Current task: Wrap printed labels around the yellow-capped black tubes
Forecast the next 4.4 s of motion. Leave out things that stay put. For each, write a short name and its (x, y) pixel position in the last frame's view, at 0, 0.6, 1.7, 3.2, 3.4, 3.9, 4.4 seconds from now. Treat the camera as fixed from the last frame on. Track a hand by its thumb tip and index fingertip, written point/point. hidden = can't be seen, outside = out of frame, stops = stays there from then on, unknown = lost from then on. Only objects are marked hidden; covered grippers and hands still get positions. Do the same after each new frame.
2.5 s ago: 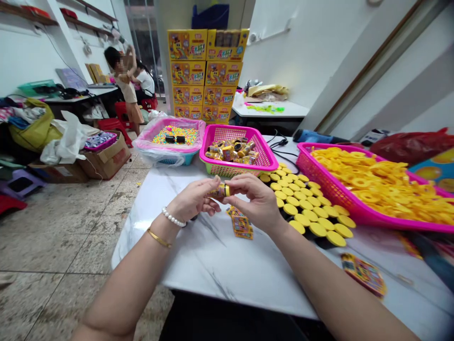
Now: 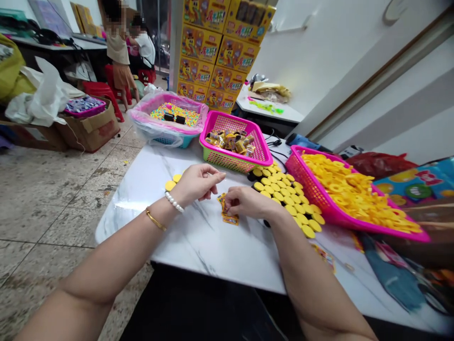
yellow printed label: (225, 202) (227, 181) (223, 182) (228, 179) (227, 178) (227, 178) (218, 168)
yellow printed label: hidden (226, 190) (219, 192) (214, 192) stops
left hand: (228, 174)/(221, 180) (225, 182)/(220, 190) (217, 181)/(216, 190) (233, 166)/(225, 177) (234, 167)/(224, 177) (232, 164)/(222, 175) (218, 163)/(213, 167)
right hand: (230, 213)/(231, 213) (229, 182)/(233, 183) (224, 180)/(221, 175) (236, 171)/(236, 189) (234, 172)/(236, 191) (236, 172)/(237, 190) (219, 181)/(213, 192)

